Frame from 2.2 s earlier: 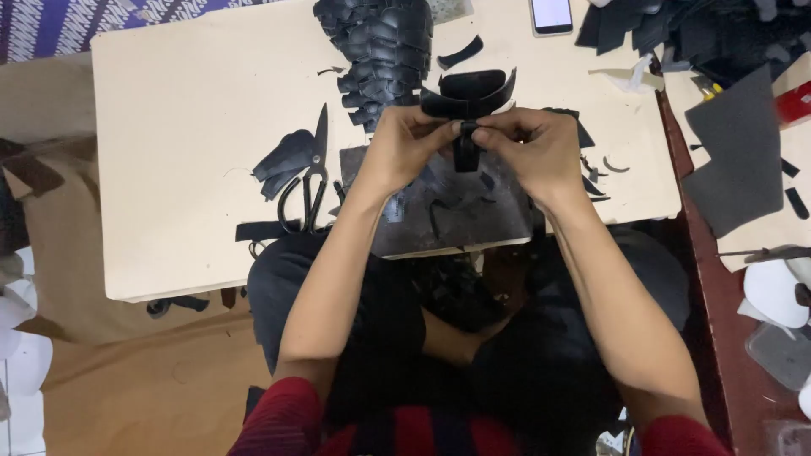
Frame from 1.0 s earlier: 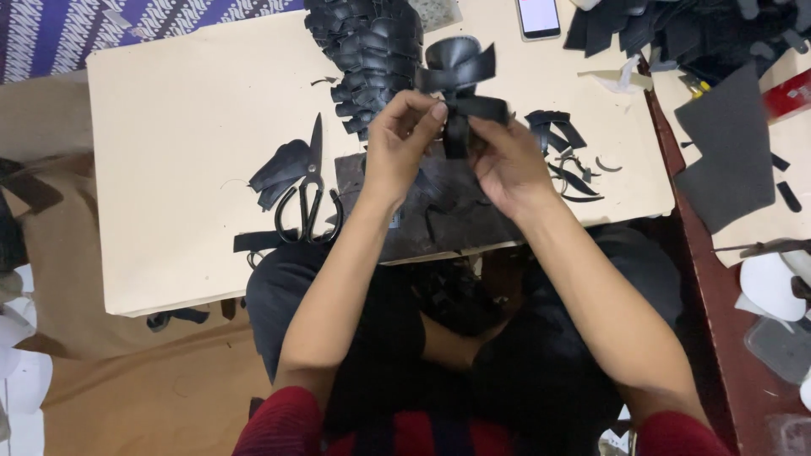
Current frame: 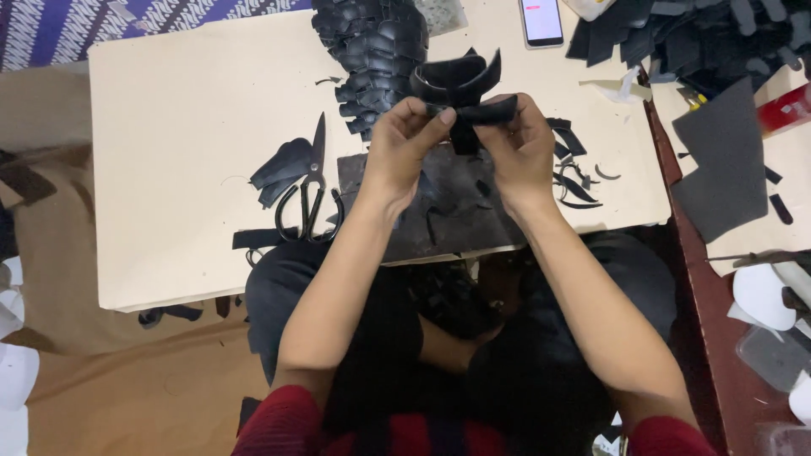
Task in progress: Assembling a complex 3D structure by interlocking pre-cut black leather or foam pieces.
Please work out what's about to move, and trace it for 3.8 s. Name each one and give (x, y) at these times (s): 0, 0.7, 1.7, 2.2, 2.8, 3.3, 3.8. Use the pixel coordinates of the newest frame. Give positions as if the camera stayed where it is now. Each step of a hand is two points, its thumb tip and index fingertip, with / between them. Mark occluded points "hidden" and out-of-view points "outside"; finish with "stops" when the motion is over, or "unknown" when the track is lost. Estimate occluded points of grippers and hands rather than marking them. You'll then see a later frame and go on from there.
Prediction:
black leather woven sandal upper: (459, 95) (470, 96) (467, 96) (453, 92) (460, 104) (470, 117) (458, 116)
left hand: (449, 116)/(439, 117) (452, 114)/(446, 125) (454, 121)/(449, 124) (453, 111)/(411, 96) (464, 130)/(453, 111) (434, 110)/(438, 119) (435, 101)/(429, 136)
right hand: (476, 114)/(489, 107) (481, 121)/(480, 113) (475, 126)/(474, 113) (519, 96)/(488, 106) (469, 129)/(500, 99) (473, 110)/(490, 107) (480, 121)/(495, 122)

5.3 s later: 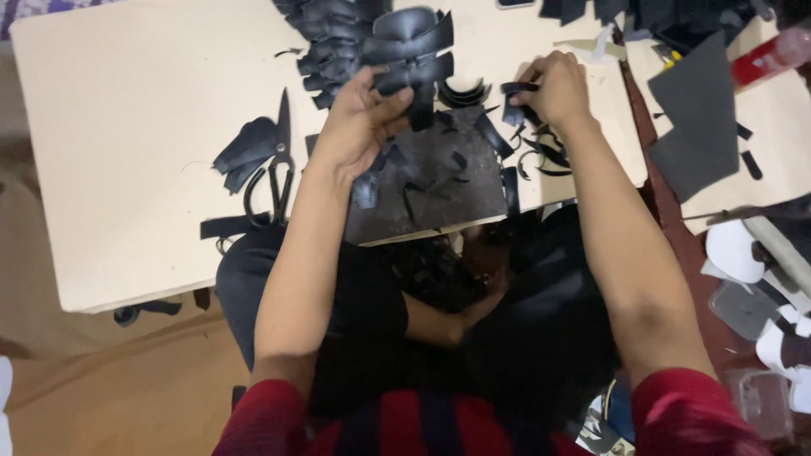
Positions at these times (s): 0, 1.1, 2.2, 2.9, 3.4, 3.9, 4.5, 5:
black leather woven sandal upper: (412, 57) (411, 46) (370, 37) (397, 46) (387, 52) (389, 31) (403, 36) (390, 37)
black leather strip: (520, 89) (456, 85) (456, 29) (473, 89) (441, 71) (454, 80) (456, 84) hidden
left hand: (410, 94)/(404, 74) (409, 85)/(412, 73) (398, 53)/(395, 50) (421, 87)/(415, 75) (408, 78)/(403, 81) (407, 70)/(406, 51) (410, 78)/(410, 75) (407, 53)/(404, 34)
right hand: (508, 100)/(522, 86) (427, 97)/(430, 96) (426, 42)/(407, 58) (447, 65)/(444, 60) (429, 59)/(433, 53) (426, 67)/(423, 53) (431, 75)/(426, 78) (425, 34)/(433, 33)

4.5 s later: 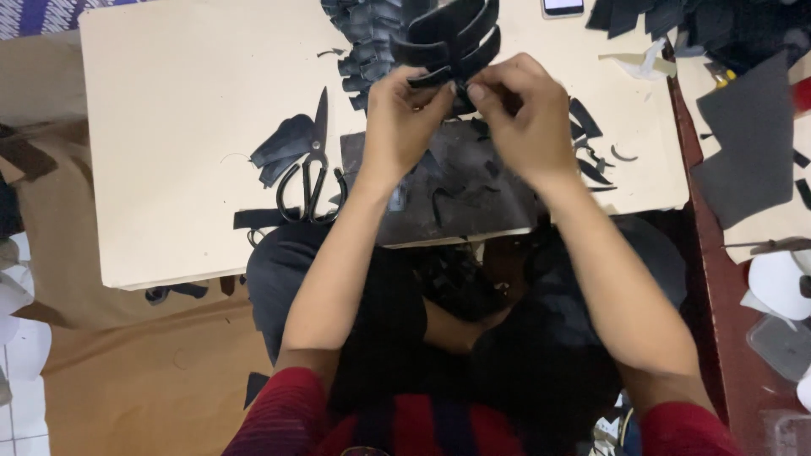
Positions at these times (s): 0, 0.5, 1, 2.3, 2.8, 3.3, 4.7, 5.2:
black leather woven sandal upper: (450, 44) (437, 45) (442, 49) (467, 48) (467, 33) (476, 56) (491, 24) (478, 36)
black leather strip: (499, 95) hidden hidden (500, 89) (493, 90) (503, 99) (516, 95) (506, 103)
left hand: (453, 87)/(453, 84) (452, 61)/(450, 42) (455, 67)/(454, 50) (463, 82)/(469, 85) (460, 79)/(468, 66) (456, 88)/(469, 79) (467, 85)/(466, 79) (475, 92)/(469, 86)
right hand: (475, 85)/(469, 87) (473, 44)/(481, 44) (469, 60)/(466, 59) (483, 75)/(481, 77) (471, 83)/(473, 87) (477, 99)/(473, 88) (475, 79)/(488, 75) (481, 85)/(485, 82)

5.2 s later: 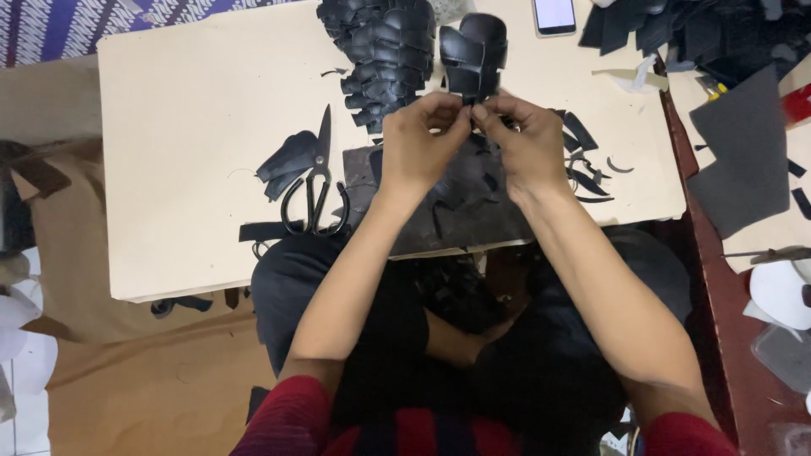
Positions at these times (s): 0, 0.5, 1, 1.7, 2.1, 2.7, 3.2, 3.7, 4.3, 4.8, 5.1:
black leather woven sandal upper: (473, 58) (472, 58) (491, 65) (471, 46) (481, 61) (476, 67) (478, 57) (477, 55) (478, 61) (486, 71) (465, 78)
black leather strip: (502, 120) (497, 118) (487, 122) (490, 121) (495, 123) (494, 125) (471, 110) (492, 106) (481, 115) (462, 117) (455, 118)
left hand: (471, 111)/(466, 105) (461, 105)/(458, 91) (462, 106)/(462, 96) (472, 109)/(460, 92) (483, 122)/(467, 97) (473, 130)/(470, 120) (444, 112)/(449, 109) (446, 109)/(450, 101) (448, 96)/(455, 112) (457, 103)/(451, 107) (446, 107)/(436, 117)
right hand: (477, 104)/(481, 101) (466, 110)/(469, 106) (475, 112)/(484, 107) (483, 98)/(486, 97) (489, 102)/(486, 107) (486, 115)/(488, 119) (470, 112)/(469, 110) (482, 113)/(483, 108) (480, 104)/(477, 96) (484, 114)/(479, 130) (467, 119)/(480, 124)

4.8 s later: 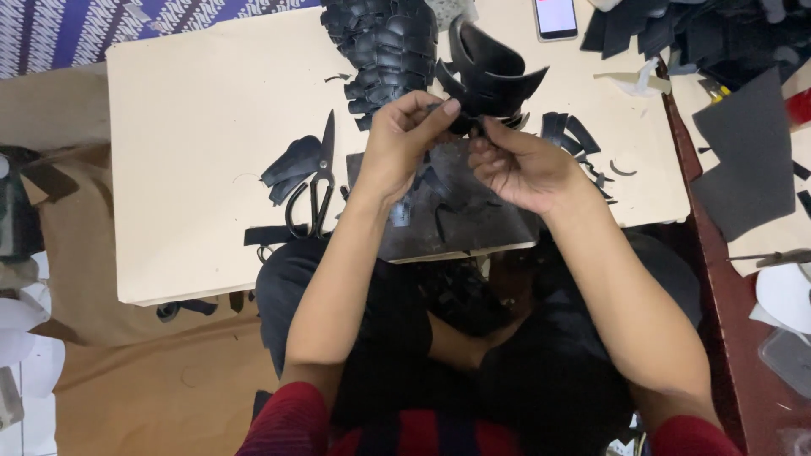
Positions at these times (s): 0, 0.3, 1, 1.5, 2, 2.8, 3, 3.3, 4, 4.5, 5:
black leather woven sandal upper: (488, 76) (467, 83) (475, 79) (477, 64) (469, 61) (474, 76) (478, 60) (471, 60) (472, 66) (485, 70) (464, 79)
black leather strip: (464, 122) (457, 123) (462, 123) (472, 120) (479, 103) (483, 120) (480, 112) (475, 115) (489, 120) (485, 123) (475, 133)
left hand: (459, 108)/(453, 111) (448, 112)/(439, 122) (449, 117)/(436, 127) (465, 123)/(454, 123) (461, 108)/(464, 111) (460, 118)/(460, 126) (462, 108)/(451, 117) (463, 108)/(448, 100) (470, 120)/(453, 125) (460, 123)/(452, 127) (451, 108)/(464, 109)
right hand: (486, 119)/(481, 134) (470, 123)/(483, 128) (474, 133)/(476, 126) (495, 116)/(495, 114) (490, 122)/(480, 100) (477, 130)/(478, 121) (485, 108)/(482, 104) (504, 93)/(499, 100) (489, 110)/(491, 103) (491, 113)/(491, 113) (479, 129)/(503, 136)

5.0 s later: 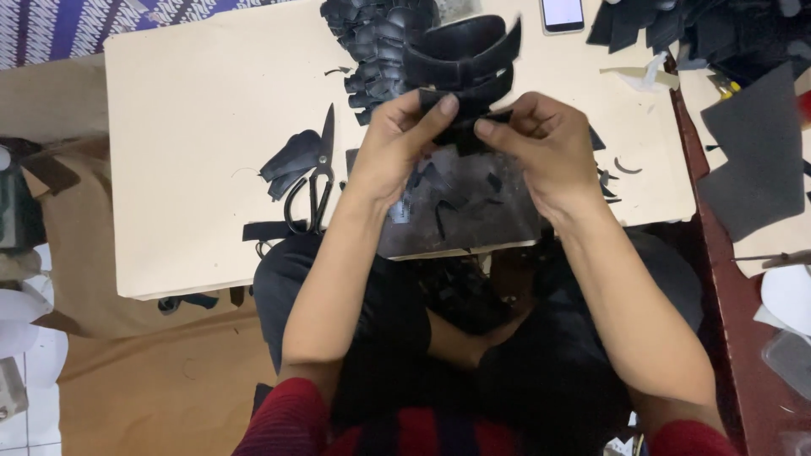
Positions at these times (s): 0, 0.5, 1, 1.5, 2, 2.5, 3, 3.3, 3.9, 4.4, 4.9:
black leather woven sandal upper: (465, 73) (451, 70) (460, 70) (466, 82) (464, 86) (458, 103) (457, 107) (450, 97) (468, 85) (477, 96) (446, 114)
black leather strip: (475, 129) (471, 127) (459, 128) (468, 131) (463, 136) (461, 148) (458, 150) (449, 144) (468, 130) (460, 141) (444, 148)
left hand: (451, 103)/(465, 104) (467, 140)/(465, 98) (448, 103)/(440, 92) (465, 100)/(454, 99) (456, 115)/(443, 109) (429, 85)/(436, 116) (437, 100)/(400, 130) (453, 128)/(447, 100) (461, 130)/(445, 105) (456, 107)/(451, 106) (412, 83)/(415, 113)
right hand: (480, 125)/(504, 132) (482, 119)/(518, 132) (482, 117)/(495, 88) (490, 102)/(502, 95) (467, 121)/(481, 97) (488, 109)/(502, 113) (485, 110)/(500, 129) (467, 136)/(479, 126) (477, 128)/(481, 106) (474, 130)/(479, 101) (471, 92)/(494, 111)

